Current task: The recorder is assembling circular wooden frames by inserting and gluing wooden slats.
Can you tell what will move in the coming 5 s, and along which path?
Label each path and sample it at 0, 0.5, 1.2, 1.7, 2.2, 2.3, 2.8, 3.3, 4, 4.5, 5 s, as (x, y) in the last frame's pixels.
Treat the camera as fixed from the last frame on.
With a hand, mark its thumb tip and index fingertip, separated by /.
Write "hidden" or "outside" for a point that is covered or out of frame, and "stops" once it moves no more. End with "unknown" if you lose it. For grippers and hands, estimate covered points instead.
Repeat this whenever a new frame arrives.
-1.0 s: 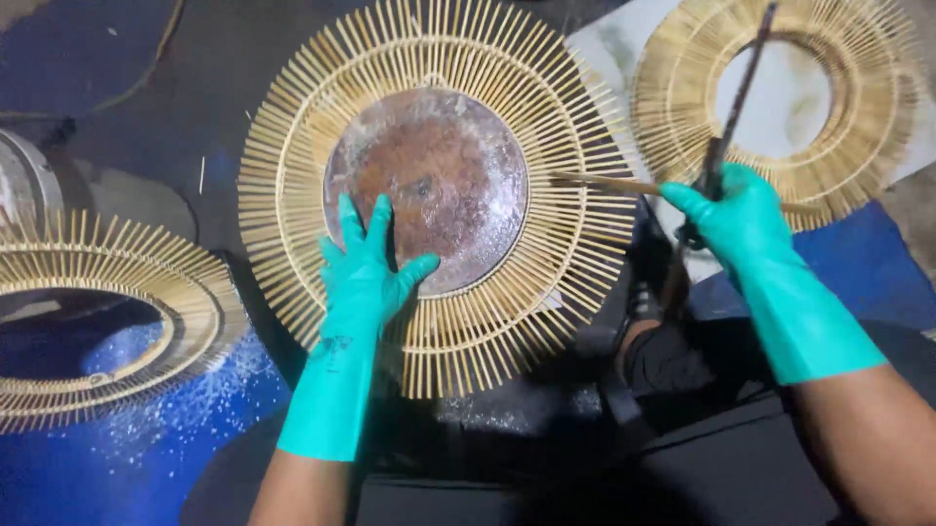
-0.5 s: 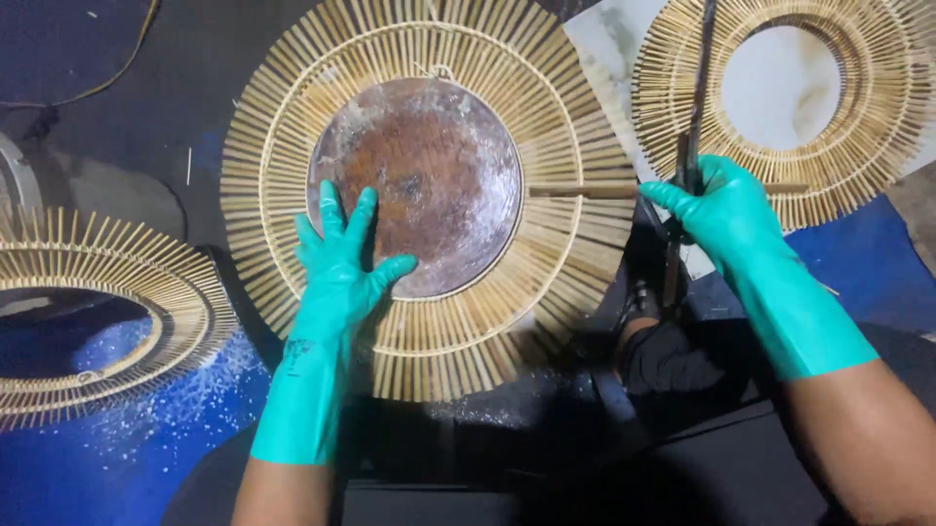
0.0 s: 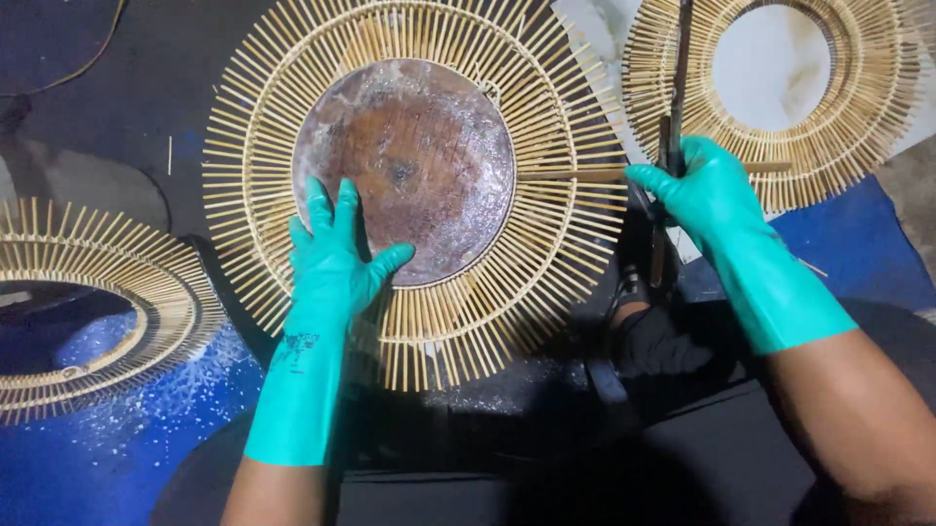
thin wooden stick: (632, 172) (642, 172) (655, 201) (580, 270) (564, 281) (579, 248) (633, 181) (655, 183) (587, 223) (668, 159) (631, 182)
long dark metal cutting tool: (671, 146) (684, 144) (796, 206) (733, 274) (725, 279) (734, 254) (680, 154) (718, 157) (724, 229) (732, 135) (676, 158)
right hand: (633, 170)/(657, 168) (645, 169)/(668, 174) (687, 195)/(704, 181) (611, 257)/(614, 244) (605, 259)/(608, 255) (624, 248)/(628, 238) (638, 177)/(665, 183) (654, 180)/(675, 187) (621, 219)/(626, 208) (673, 153)/(694, 162) (633, 179)/(651, 184)

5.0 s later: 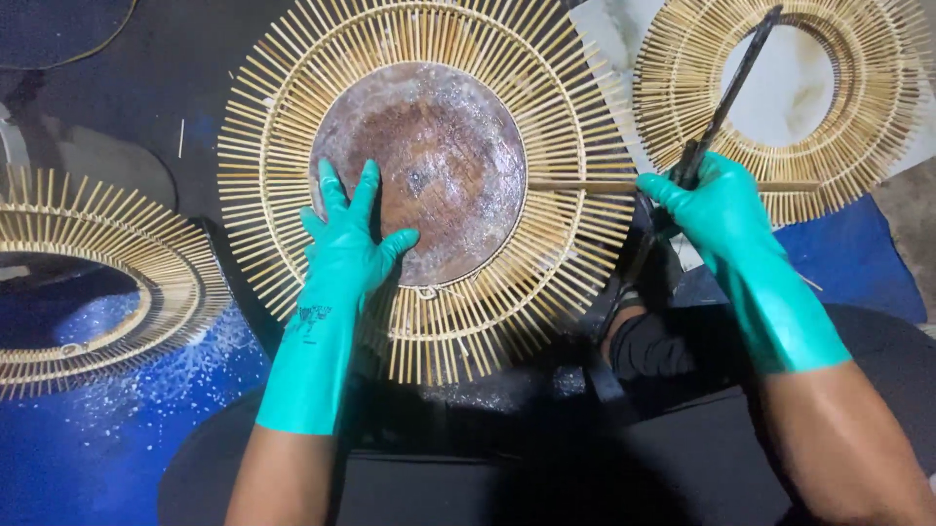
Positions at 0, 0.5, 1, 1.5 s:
thin wooden stick: (643, 186) (592, 215) (667, 161) (636, 179)
long dark metal cutting tool: (689, 164) (731, 200) (715, 138) (677, 160)
right hand: (646, 183)/(663, 188) (620, 202)/(631, 195) (666, 156)/(683, 163) (635, 172)/(647, 178)

